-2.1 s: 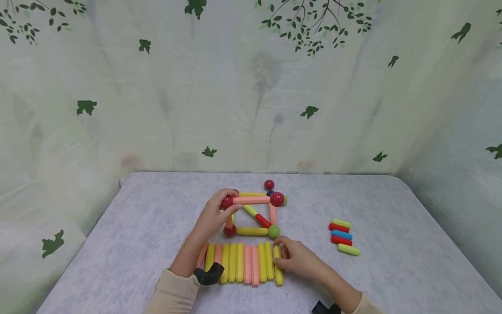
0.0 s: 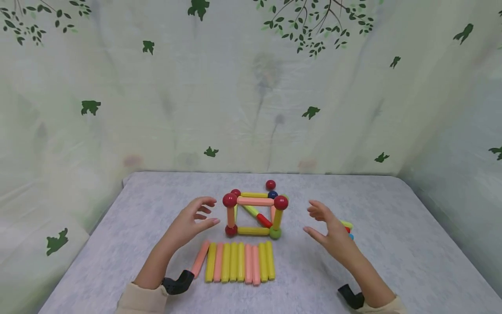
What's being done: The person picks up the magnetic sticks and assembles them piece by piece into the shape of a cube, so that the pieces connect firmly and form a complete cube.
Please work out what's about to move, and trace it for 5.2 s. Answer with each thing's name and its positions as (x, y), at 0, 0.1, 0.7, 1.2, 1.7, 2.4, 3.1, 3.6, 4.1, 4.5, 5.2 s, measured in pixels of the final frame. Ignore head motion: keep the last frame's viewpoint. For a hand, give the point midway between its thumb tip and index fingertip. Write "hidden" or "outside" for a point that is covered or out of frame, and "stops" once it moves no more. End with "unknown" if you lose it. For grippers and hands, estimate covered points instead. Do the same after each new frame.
magnetic stick and ball frame: (254, 215) (254, 215) (254, 215) (254, 215) (254, 215) (254, 215) (255, 212) (255, 213) (254, 213) (254, 214) (244, 203)
long yellow magnetic stick: (278, 219) (278, 219) (278, 219) (278, 219) (278, 219) (278, 219) (278, 219) (279, 212) (280, 211) (278, 217) (255, 215)
long pink magnetic stick: (201, 259) (201, 259) (200, 255) (192, 247) (204, 231) (249, 221) (250, 219) (250, 216) (251, 215) (250, 214) (233, 196)
short lime green magnetic stick: hidden hidden (349, 255) (326, 243) (274, 228) (265, 226) (266, 225) (267, 226) (267, 226) (267, 226) (245, 216)
left hand: (211, 211) (205, 221) (199, 254) (187, 235) (193, 227) (235, 220) (231, 208) (231, 204) (230, 201) (226, 201) (213, 174)
right hand: (298, 216) (311, 221) (333, 256) (310, 243) (262, 230) (253, 228) (249, 225) (248, 223) (251, 219) (270, 200) (247, 200)

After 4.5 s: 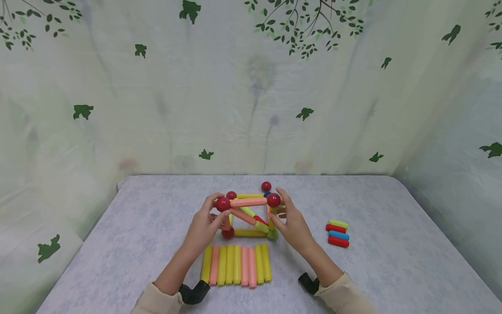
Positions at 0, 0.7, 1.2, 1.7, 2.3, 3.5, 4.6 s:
magnetic stick and ball frame: (249, 215) (239, 205) (244, 205) (246, 206) (252, 204) stops
long yellow magnetic stick: (272, 218) (249, 217) (248, 216) (246, 220) (238, 217) stops
long pink magnetic stick: (243, 216) (226, 198) hidden hidden hidden hidden hidden
short lime green magnetic stick: (262, 228) (240, 218) (238, 219) hidden hidden hidden hidden
red magnetic ball: (266, 186) (266, 186) (266, 186) (266, 186) (277, 189) (282, 196) (282, 196)
long yellow magnetic stick: (266, 263) (266, 263) (266, 263) (266, 263) (266, 263) (267, 264) (259, 199)
left hand: (220, 204) (208, 177) (233, 190) (243, 204) (236, 202) stops
right hand: (265, 202) (242, 202) (259, 195) (264, 207) (267, 220) (254, 261) (250, 200)

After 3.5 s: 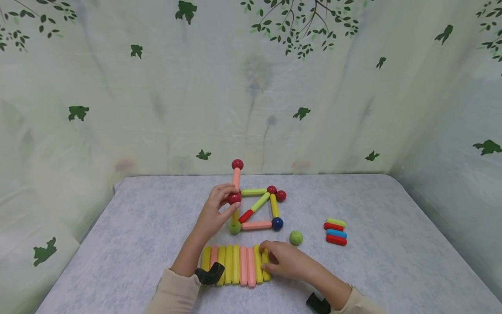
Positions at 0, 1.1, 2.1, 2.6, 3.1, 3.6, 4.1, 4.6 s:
green magnetic ball: (296, 237) (296, 237) (296, 237) (281, 195) stops
long yellow magnetic stick: (265, 263) (257, 199) stops
long yellow magnetic stick: (257, 264) (257, 264) (257, 264) (257, 264) (257, 264) (258, 264) (264, 262) (280, 216)
right hand: (252, 260) (248, 200) (282, 234) (274, 194) (280, 199) (248, 249) (249, 248) (270, 209)

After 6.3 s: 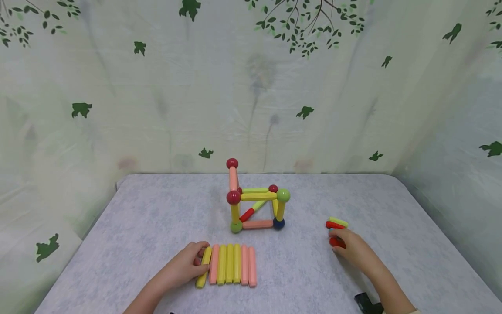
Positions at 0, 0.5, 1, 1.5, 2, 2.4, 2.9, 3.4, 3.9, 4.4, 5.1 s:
long yellow magnetic stick: (204, 267) (202, 248) (209, 240) (242, 221) (251, 217) (249, 225) (253, 222) (253, 217) (252, 213) (254, 209) (252, 208)
short red magnetic stick: (336, 242) (302, 228) (270, 219) stops
left hand: (205, 255) (197, 237) (201, 234) (230, 222) (241, 217) (247, 221) (250, 221) (246, 219) (234, 205) (233, 201) (229, 198)
right hand: (322, 243) (290, 229) (259, 222) (257, 221) (258, 221) (257, 221) (256, 221) (253, 221) (254, 219) (254, 217) (269, 197)

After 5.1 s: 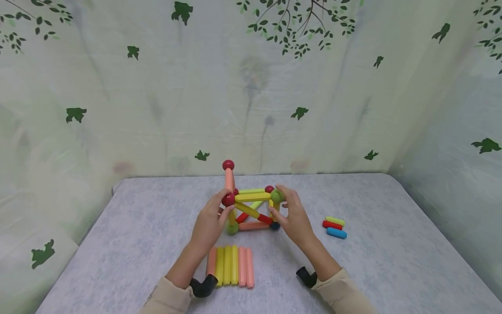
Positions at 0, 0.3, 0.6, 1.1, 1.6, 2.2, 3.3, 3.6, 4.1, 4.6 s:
magnetic stick and ball frame: (251, 206) (246, 203) (247, 201) (254, 196) stops
long yellow magnetic stick: (231, 216) (223, 210) (223, 201) (230, 190) (229, 190) hidden hidden hidden hidden hidden
long pink magnetic stick: hidden hidden (236, 177) (251, 175) (251, 175) (259, 173) stops
green magnetic ball: (277, 196) (268, 199) (262, 203) (253, 204) (255, 204) (239, 199) (234, 198) stops
red magnetic ball: hidden (282, 198) (287, 207) (293, 222) (292, 227) (289, 229) stops
long yellow magnetic stick: (253, 197) (243, 196) (241, 192) (240, 187) (239, 185) (235, 178) stops
long yellow magnetic stick: (275, 209) (266, 216) (262, 219) (253, 221) (253, 224) (240, 217) (236, 216) stops
long yellow magnetic stick: (247, 209) (237, 206) (236, 203) (238, 196) (235, 190) hidden hidden hidden hidden hidden
short red magnetic stick: (265, 219) (256, 220) (250, 220) (246, 218) (245, 216) hidden hidden hidden hidden hidden
long pink magnetic stick: (249, 268) (249, 268) (249, 268) (249, 268) (249, 268) (249, 268) (257, 273) (256, 229) (257, 200) (259, 198)
left hand: (225, 200) (218, 193) (217, 185) (220, 173) (253, 205) (235, 198) (230, 198) (230, 198) (232, 198) (241, 200)
right hand: (265, 198) (257, 201) (250, 205) (245, 205) (271, 205) (269, 218) (242, 264) (245, 227) (248, 200) (262, 196)

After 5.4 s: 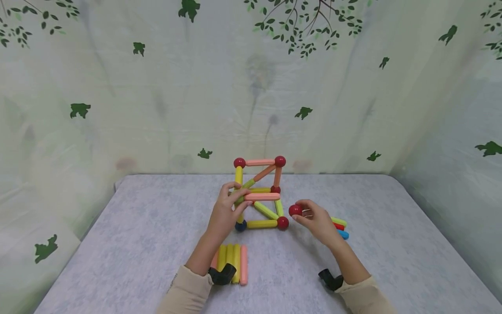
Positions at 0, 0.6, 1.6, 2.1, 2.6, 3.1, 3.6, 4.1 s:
red magnetic ball: (295, 211) (287, 197) stops
long pink magnetic stick: (244, 265) (244, 265) (248, 270) (273, 229) (285, 212) stops
left hand: (244, 198) (244, 199) (244, 198) (244, 199) (244, 197) (234, 196) (212, 221) (216, 255)
right hand: (285, 211) (284, 197) (237, 261) (262, 223) (276, 207) (280, 198) (315, 217) (329, 237)

